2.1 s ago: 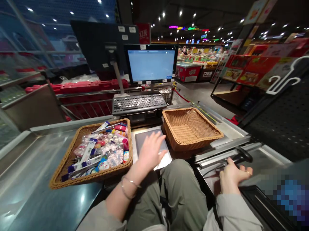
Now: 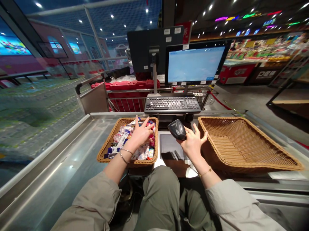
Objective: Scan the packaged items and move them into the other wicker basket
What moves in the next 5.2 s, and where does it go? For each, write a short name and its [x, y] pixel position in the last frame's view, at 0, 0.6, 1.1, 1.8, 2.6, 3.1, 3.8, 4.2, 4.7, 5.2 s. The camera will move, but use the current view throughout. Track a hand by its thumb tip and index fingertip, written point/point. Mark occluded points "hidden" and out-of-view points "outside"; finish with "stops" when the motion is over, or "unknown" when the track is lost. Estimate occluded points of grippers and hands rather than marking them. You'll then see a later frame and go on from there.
black handheld barcode scanner: [178, 130] [177, 130] [177, 135] [178, 131] [183, 127] [181, 129] [180, 132] [179, 133] [185, 131] [232, 126]
small pink wrapped candy: hidden [147, 136] [149, 136] [151, 137] [163, 122] [170, 120] [171, 120] [171, 120] [175, 117] [207, 117]
left hand: [151, 136]/[152, 136] [145, 132]/[143, 126] [169, 133]/[181, 126] [150, 138]/[153, 137] [155, 122]/[156, 118] [163, 122]/[164, 117] [164, 122]/[165, 118] [164, 121]/[165, 117] [167, 119]/[168, 115] [197, 119]/[198, 114]
right hand: [180, 137]/[180, 133] [180, 137]/[180, 135] [179, 140]/[179, 136] [180, 138]/[181, 136] [184, 134]/[185, 132] [183, 137]/[183, 135] [183, 139]/[183, 138] [183, 140]/[183, 137] [190, 139]/[190, 130] [230, 134]/[232, 135]

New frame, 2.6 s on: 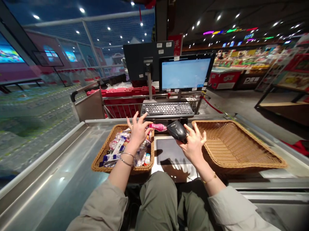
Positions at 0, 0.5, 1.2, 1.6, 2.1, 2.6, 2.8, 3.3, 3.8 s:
black handheld barcode scanner: [178, 132] [175, 134] [174, 136] [174, 137] [179, 135] [221, 129] [236, 131] [245, 134] [215, 123]
small pink wrapped candy: [159, 127] [165, 124] [166, 125] [166, 125] [170, 122] [199, 121] [213, 129] [211, 146] hidden
left hand: [151, 127]/[151, 123] [159, 127]/[159, 122] [159, 127]/[160, 123] [159, 127]/[160, 123] [162, 125]/[163, 120] [190, 123]/[191, 119] [204, 129]/[206, 125] [212, 137]/[212, 127] [165, 130]/[163, 120]
right hand: [178, 138]/[180, 136] [178, 141]/[178, 139] [178, 143]/[178, 142] [178, 144]/[178, 142] [184, 143]/[184, 134] [220, 136]/[222, 137] [232, 139]/[236, 139] [242, 140]/[245, 141] [212, 130]/[216, 131]

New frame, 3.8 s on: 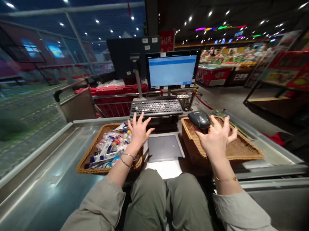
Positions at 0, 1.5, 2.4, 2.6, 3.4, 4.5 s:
black handheld barcode scanner: [199, 120] [166, 130] [167, 130] [167, 131] [163, 135] [161, 138]
flat pink candy box: hidden [131, 136] [131, 135] [131, 130] [158, 123] [158, 121]
left hand: [153, 128]/[151, 119] [123, 141]/[123, 135] [123, 142]/[126, 133] [125, 138]/[125, 128] [155, 131]/[150, 122] [153, 128]/[151, 119]
right hand: [197, 127]/[200, 128] [166, 136]/[168, 134] [167, 137]/[169, 135] [167, 137]/[169, 135] [165, 141]/[166, 139] [164, 144]/[165, 142]

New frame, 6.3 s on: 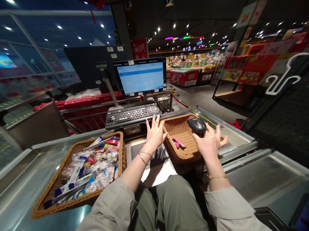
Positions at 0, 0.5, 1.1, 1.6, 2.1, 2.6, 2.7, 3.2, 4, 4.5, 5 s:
black handheld barcode scanner: [197, 126] [166, 124] [142, 132] [142, 134] [142, 134] [143, 134] [143, 135] [144, 134] [146, 136] stops
white and blue candy stick pack: hidden hidden hidden [103, 143] [105, 139] [110, 144] [110, 144] [109, 144] [133, 128] [138, 126] [139, 126]
left hand: [167, 133]/[164, 122] [141, 140]/[136, 129] [103, 145]/[98, 138] [95, 148]/[95, 145] [96, 141]/[97, 143] [104, 147]/[104, 143] [104, 149]/[104, 144] [103, 150]/[103, 148] [126, 134]/[127, 130] [130, 132]/[131, 128] [130, 132]/[131, 128]
right hand: [194, 132]/[197, 132] [164, 130]/[168, 128] [141, 137]/[144, 136] [141, 140]/[145, 138] [142, 140]/[145, 139] [143, 140]/[146, 138] [143, 140]/[146, 138] [144, 140]/[146, 139] [147, 143]/[149, 141] stops

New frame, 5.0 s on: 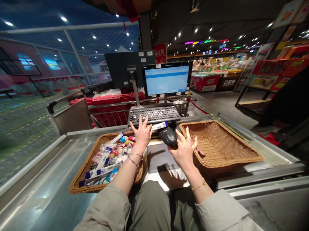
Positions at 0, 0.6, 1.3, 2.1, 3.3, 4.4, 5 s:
black handheld barcode scanner: [169, 137] [169, 136] [192, 130] [226, 134] [197, 129] [171, 133] [171, 133]
white and blue candy stick pack: [160, 126] [161, 125] [169, 125] [201, 137] hidden [203, 152] [203, 152]
left hand: [152, 130]/[153, 127] [153, 130]/[154, 127] [161, 128]/[161, 125] [187, 132]/[191, 131] [165, 137]/[165, 127] [104, 150]/[104, 142] [105, 146]/[107, 142]
right hand: [170, 144]/[171, 142] [171, 144]/[171, 140] [190, 136]/[192, 136] [223, 140]/[228, 134] [194, 136]/[197, 131] [169, 139]/[172, 139] [169, 140]/[172, 140]

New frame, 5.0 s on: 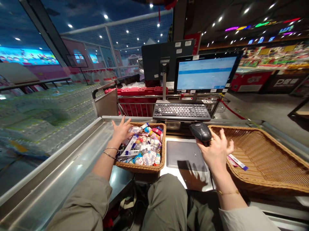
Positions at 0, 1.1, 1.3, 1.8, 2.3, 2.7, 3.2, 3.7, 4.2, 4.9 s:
black handheld barcode scanner: [201, 132] [200, 134] [200, 134] [200, 134] [200, 135] [198, 136] [200, 135] [244, 135] [284, 146] [291, 150]
small whitish wrapped candy: hidden [187, 124] [189, 124] [189, 123] [190, 123] [189, 122] [191, 122] [215, 126] [245, 140] [252, 159]
left hand: [133, 132]/[134, 128] [182, 128]/[181, 120] [184, 128]/[184, 121] [184, 128]/[185, 121] [184, 127]/[185, 121] [184, 127]/[183, 119] [187, 126]/[185, 119] [209, 131]/[208, 122] [233, 141]/[238, 135] [232, 141]/[239, 133]
right hand: [198, 139]/[201, 139] [200, 141]/[202, 139] [201, 142]/[201, 140] [200, 142]/[201, 140] [201, 143]/[201, 140] [200, 144]/[200, 142] [201, 144]/[203, 141] [238, 142]/[243, 140] [277, 152]/[284, 149] [282, 155]/[290, 152]

